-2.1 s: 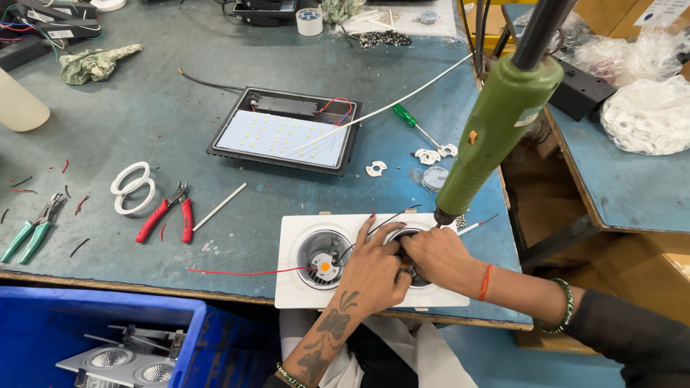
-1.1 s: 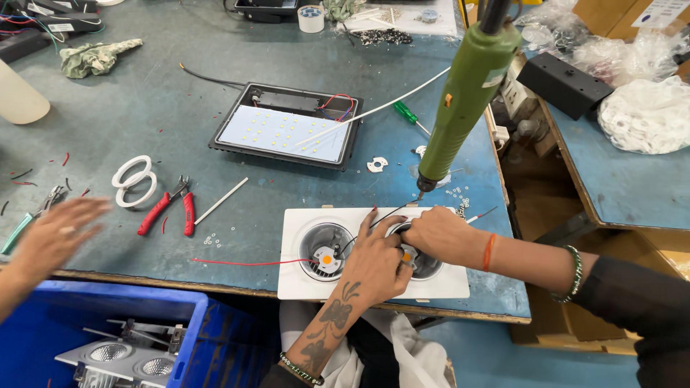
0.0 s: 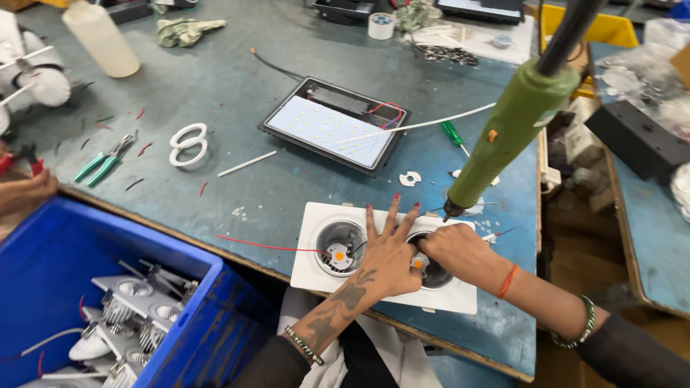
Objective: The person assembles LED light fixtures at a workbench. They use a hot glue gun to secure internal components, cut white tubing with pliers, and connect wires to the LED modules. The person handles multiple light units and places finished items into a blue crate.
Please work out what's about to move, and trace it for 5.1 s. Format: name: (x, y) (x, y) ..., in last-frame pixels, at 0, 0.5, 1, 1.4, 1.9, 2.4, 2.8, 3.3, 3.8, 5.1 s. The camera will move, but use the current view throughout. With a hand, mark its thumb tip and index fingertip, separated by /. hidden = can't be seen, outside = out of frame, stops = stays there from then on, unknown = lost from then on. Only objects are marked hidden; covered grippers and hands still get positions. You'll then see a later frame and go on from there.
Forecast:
white twin-socket LED light fixture: (385, 259) (383, 248) (389, 250) (388, 258) (392, 259) (392, 257) (393, 258) (395, 256) stops
left hand: (411, 274)/(405, 264) (410, 278)/(415, 254) (421, 270)/(409, 257) (427, 271)/(415, 258) (421, 266)/(416, 262) (418, 267)/(410, 264) (421, 267)/(410, 264) (421, 264)/(408, 263) (421, 266)/(410, 262) (409, 262)/(402, 250)
right hand: (435, 252)/(436, 253) (434, 252)/(430, 241) (427, 250)/(428, 234) (432, 256)/(433, 245) (437, 253)/(436, 247) (439, 255)/(436, 253) (435, 258)/(438, 256) (434, 249)/(439, 254) (438, 248)/(438, 249) (431, 243)/(429, 227)

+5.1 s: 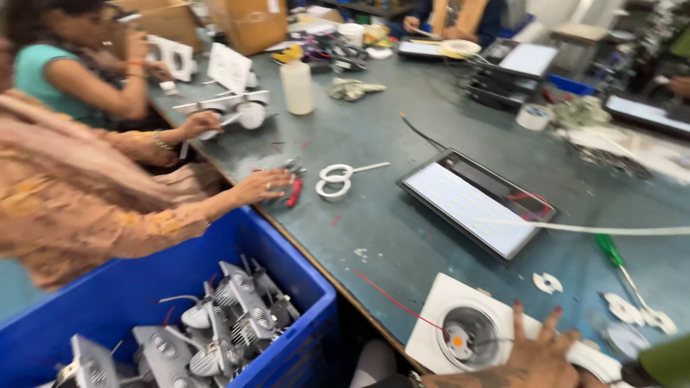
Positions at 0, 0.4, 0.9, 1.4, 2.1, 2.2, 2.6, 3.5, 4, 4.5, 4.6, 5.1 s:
white twin-socket LED light fixture: (511, 357) (504, 341) (507, 341) (516, 358) (523, 362) (525, 361) (524, 362) (517, 358) (514, 355) (524, 348) (524, 345) (513, 362)
left hand: (531, 376)/(521, 357) (538, 370)/(525, 357) (544, 367)/(526, 360) (547, 376)/(530, 366) (567, 383)/(552, 373) (568, 382)/(553, 372) (565, 384)/(552, 370) (556, 379)/(550, 367) (562, 382)/(557, 365) (566, 385)/(552, 356) (564, 382)/(544, 360) outside/(543, 379)
right hand: (553, 362)/(554, 342) (501, 356)/(512, 305) (502, 349)/(509, 315) (569, 367)/(577, 357) outside outside (600, 387)/outside (590, 385)/(594, 387) (576, 380)/(581, 379) (568, 370)/(570, 351) (559, 365)/(564, 344) (574, 379)/(569, 369)

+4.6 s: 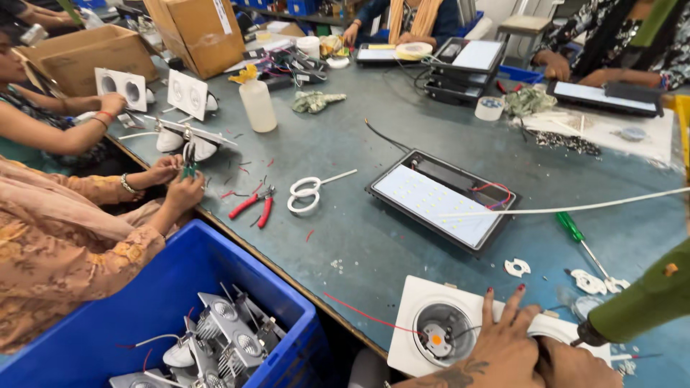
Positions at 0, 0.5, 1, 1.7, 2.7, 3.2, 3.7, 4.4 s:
white twin-socket LED light fixture: (499, 345) (486, 363) (495, 363) stops
left hand: (535, 377)/(516, 357) outside/(514, 376) stops
right hand: (536, 361)/(539, 339) (546, 373)/(541, 363) (554, 377)/(550, 372) outside/(559, 386) outside (554, 369)/(555, 368) (565, 374)/(562, 375) (556, 380)/(549, 372)

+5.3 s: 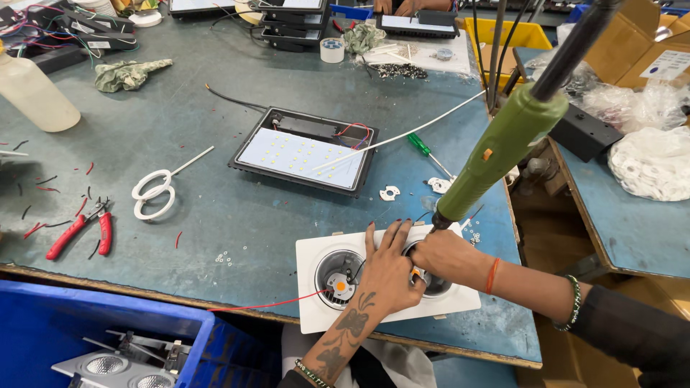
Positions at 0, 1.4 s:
white twin-socket LED light fixture: (387, 277) (376, 264)
right hand: (430, 260)/(432, 260) (421, 264)/(409, 253)

